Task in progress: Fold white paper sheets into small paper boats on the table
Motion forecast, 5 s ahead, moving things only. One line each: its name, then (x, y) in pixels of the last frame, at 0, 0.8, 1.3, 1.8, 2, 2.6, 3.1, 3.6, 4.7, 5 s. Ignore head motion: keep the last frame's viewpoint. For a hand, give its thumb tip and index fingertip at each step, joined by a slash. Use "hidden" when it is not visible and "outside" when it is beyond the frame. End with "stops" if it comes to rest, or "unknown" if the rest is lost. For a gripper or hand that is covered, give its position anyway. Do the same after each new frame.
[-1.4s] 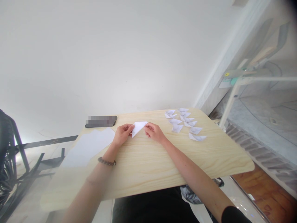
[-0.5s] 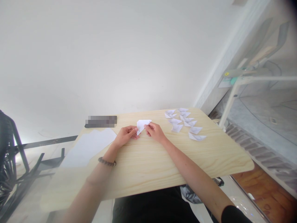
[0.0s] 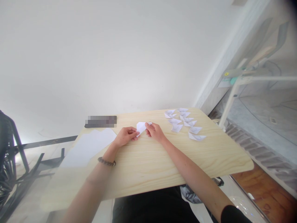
folded white paper: (142, 127) (141, 125) (141, 125) (142, 125) (142, 126) (145, 131) (140, 134) stops
left hand: (139, 133)/(139, 134) (139, 134)/(139, 134) (139, 133)/(136, 120) (139, 133)/(138, 122) (139, 134)/(139, 122) (138, 132)/(141, 130) (139, 128)/(144, 133) (138, 129)/(141, 131) (138, 129)/(139, 125) (138, 129)/(139, 126)
right hand: (147, 124)/(147, 132) (148, 124)/(146, 130) (145, 129)/(145, 130) (145, 129)/(144, 130) (146, 129)/(144, 130) (146, 132)/(145, 132) (141, 133)/(144, 133) (143, 132)/(143, 130) (143, 129)/(143, 131) (143, 129)/(143, 131)

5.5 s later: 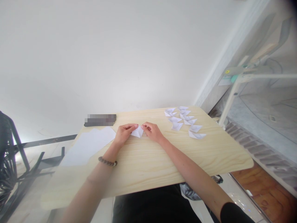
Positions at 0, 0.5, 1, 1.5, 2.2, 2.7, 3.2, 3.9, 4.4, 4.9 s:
left hand: (137, 127)/(138, 126) (137, 127)/(138, 126) (138, 127)/(141, 126) (138, 127)/(139, 126) (137, 127)/(139, 126) (141, 132)/(142, 131) (140, 129)/(142, 130) (142, 134)/(142, 134) (143, 135)/(144, 136) (139, 128)/(141, 128)

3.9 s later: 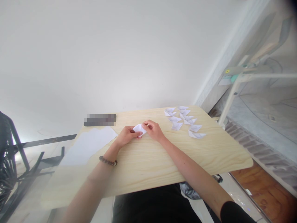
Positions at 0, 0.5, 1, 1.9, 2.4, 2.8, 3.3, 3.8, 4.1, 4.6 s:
left hand: (142, 133)/(142, 134) (143, 135)/(144, 135) (139, 128)/(141, 128) (140, 128)/(141, 126) (138, 127)/(139, 128) (137, 126)/(140, 127) (137, 126)/(138, 127) (138, 127)/(139, 127) (141, 133)/(141, 130) (137, 125)/(141, 130)

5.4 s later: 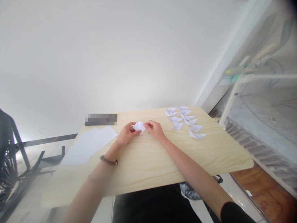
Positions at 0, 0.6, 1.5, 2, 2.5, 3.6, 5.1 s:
right hand: (145, 125)/(145, 127) (145, 128)/(144, 126) (147, 131)/(143, 127) (146, 131)/(143, 128) (147, 127)/(144, 126) (144, 129)/(144, 128) (145, 127)/(148, 127)

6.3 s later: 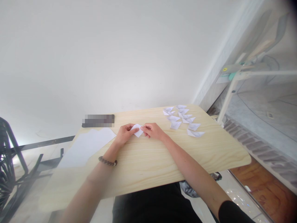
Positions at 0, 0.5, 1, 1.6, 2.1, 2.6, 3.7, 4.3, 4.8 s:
left hand: (139, 129)/(139, 127) (138, 129)/(140, 131) (140, 131)/(141, 131) (138, 131)/(141, 130) (139, 132)/(140, 130) (137, 130)/(138, 131) (138, 130)/(138, 136) (138, 130)/(139, 137) (139, 133)/(140, 133)

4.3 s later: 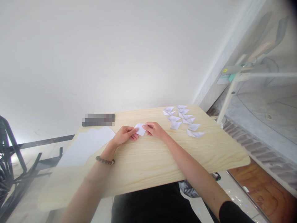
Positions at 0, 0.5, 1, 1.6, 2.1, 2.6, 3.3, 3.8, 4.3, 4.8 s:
folded white paper: (140, 129) (139, 134) (137, 132) (137, 136) (139, 136) (138, 138) (141, 137) (141, 130) stops
left hand: (138, 130)/(139, 136) (139, 133)/(140, 133) (137, 128)/(138, 133) (138, 132)/(139, 133) (138, 131)/(140, 133) (139, 133)/(140, 136) (140, 132)/(141, 133) (140, 133)/(139, 130) stops

